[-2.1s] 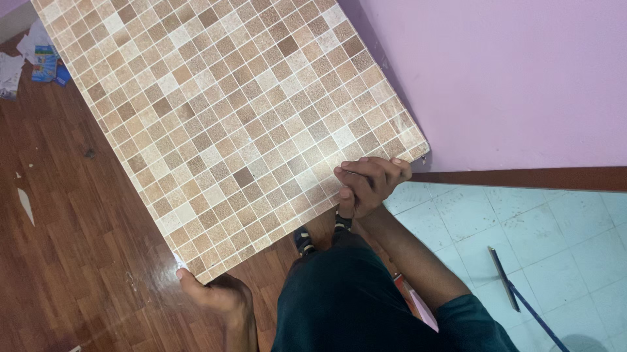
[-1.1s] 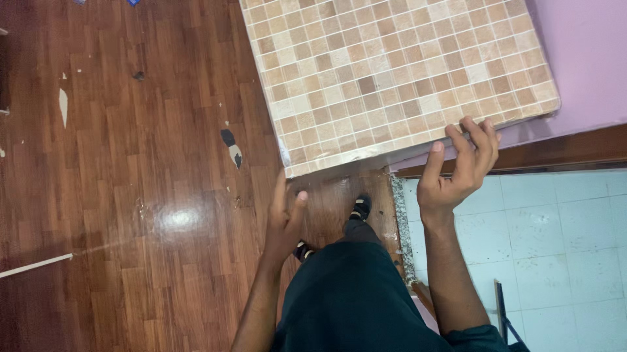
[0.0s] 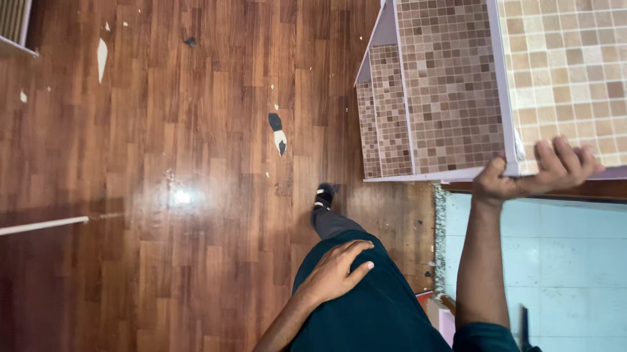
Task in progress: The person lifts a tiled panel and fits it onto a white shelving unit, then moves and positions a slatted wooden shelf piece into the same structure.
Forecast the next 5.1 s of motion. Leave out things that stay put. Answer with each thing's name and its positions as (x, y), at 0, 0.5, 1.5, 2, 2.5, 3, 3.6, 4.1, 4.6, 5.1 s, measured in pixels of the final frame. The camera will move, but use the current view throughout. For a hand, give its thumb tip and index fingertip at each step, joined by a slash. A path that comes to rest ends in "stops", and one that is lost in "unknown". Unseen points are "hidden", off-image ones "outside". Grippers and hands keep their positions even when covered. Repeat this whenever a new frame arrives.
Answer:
shelving unit with beige mosaic tile pattern: (509, 88) (509, 88) (509, 88) (509, 88) (509, 88) (509, 88) (509, 88) (509, 88) (509, 88) (461, 28)
left hand: (372, 265)/(371, 246) (340, 193)/(343, 179) (222, 73)/(236, 71) outside outside outside outside outside outside outside
right hand: (508, 158)/(533, 146) (503, 170)/(535, 162) unknown

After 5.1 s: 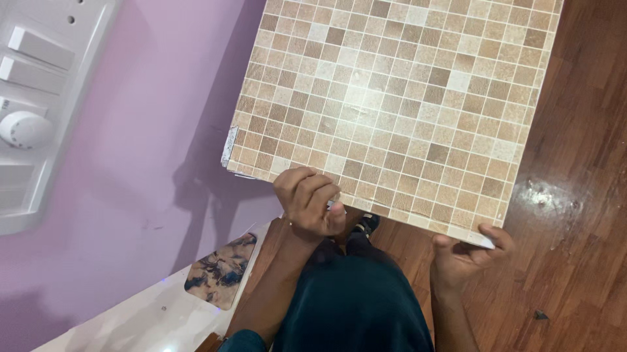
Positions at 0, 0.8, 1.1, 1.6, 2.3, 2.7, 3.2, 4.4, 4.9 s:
shelving unit with beige mosaic tile pattern: (397, 98) (400, 107) (392, 110) (382, 88) (371, 73) (371, 73) (371, 73) (371, 73) outside
left hand: (340, 198)/(335, 188) (351, 208)/(350, 186) (342, 200)/(343, 182) (333, 194)/(337, 184) (399, 225)/(406, 228) (514, 246)/(508, 246) (590, 176)/(585, 180) (496, 33)/(477, 49) (505, 39)/(465, 62)
right hand: (447, 231)/(483, 223) (424, 230)/(489, 224) (419, 233)/(482, 226) (415, 232)/(483, 221) (489, 278)/(499, 258) (586, 312)/(590, 301) (621, 206)/(621, 194) outside outside

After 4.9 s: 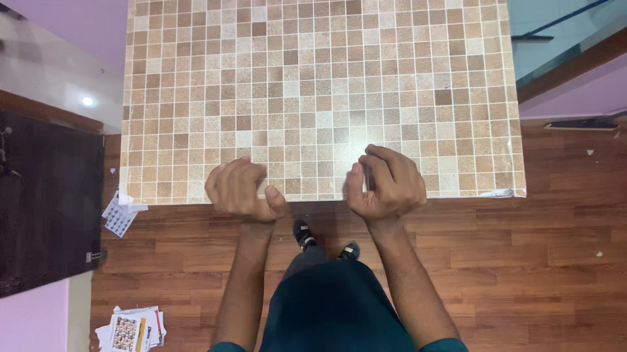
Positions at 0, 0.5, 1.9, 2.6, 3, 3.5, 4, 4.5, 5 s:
shelving unit with beige mosaic tile pattern: (318, 93) (331, 75) stops
left hand: (270, 181)/(265, 169) (286, 168)/(270, 146) outside outside outside outside outside outside outside
right hand: (359, 162)/(362, 162) (356, 172)/(363, 164) outside outside outside outside outside outside outside

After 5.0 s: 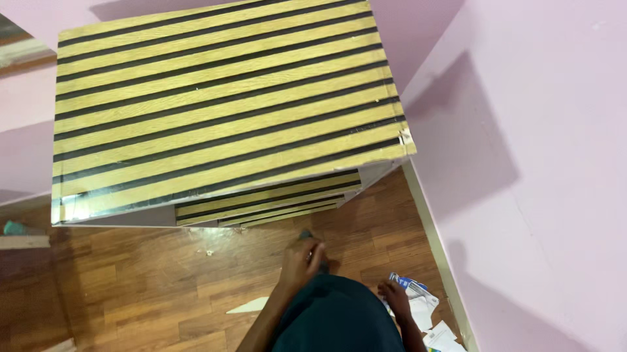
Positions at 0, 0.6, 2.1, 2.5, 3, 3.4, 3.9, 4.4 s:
shelving unit with yellow and black slat stripes: (230, 112) (230, 112) (256, 102) (257, 93) (270, 105) (264, 142) (256, 204) (271, 188)
left hand: (322, 245)/(321, 246) (426, 172)/(415, 162) (420, 133)/(399, 125) (417, 131)/(400, 125) (428, 167)/(411, 159) (413, 243)/(401, 225) outside/(363, 336) (360, 351)/(366, 340)
right hand: (382, 275)/(379, 275) (423, 117)/(417, 114) outside/(347, 1) outside (383, 2)/(353, 5) (417, 60)/(396, 61) (439, 161)/(412, 156) (442, 152)/(425, 152)

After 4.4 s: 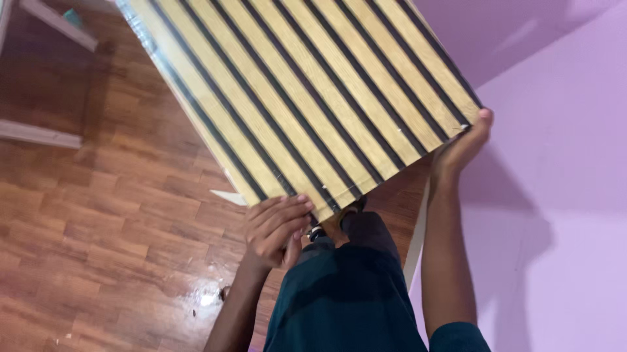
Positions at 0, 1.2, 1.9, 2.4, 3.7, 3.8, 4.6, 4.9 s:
shelving unit with yellow and black slat stripes: (299, 83) (326, 82) (326, 82) (326, 82) (326, 82) (326, 82) (291, 119) (272, 118)
left hand: (293, 227)/(305, 222) (289, 287)/(280, 253) (142, 293)/(139, 276) (63, 181)/(63, 165) outside outside outside outside
right hand: (484, 115)/(466, 112) (431, 240)/(438, 221) (184, 207)/(185, 212) (99, 52)/(103, 52) outside outside outside outside

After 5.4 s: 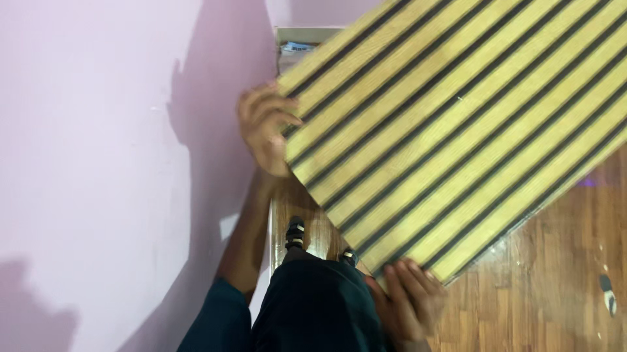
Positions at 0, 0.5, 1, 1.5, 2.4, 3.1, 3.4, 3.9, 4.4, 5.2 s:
shelving unit with yellow and black slat stripes: (456, 112) (428, 98) (416, 79) (418, 96) (418, 96) (418, 96) (418, 96) (418, 96) (418, 96) (435, 113)
left hand: (277, 132)/(299, 123) (247, 75)/(270, 72) (250, 74)/(260, 67) (371, 238)/(369, 219) (525, 216)/(523, 203) outside outside outside outside outside
right hand: (369, 278)/(389, 273) (327, 241)/(328, 238) (344, 277)/(351, 263) (437, 336)/(441, 330) (523, 265)/(525, 256) (626, 200)/(626, 194) outside (622, 99)/(616, 89) outside outside

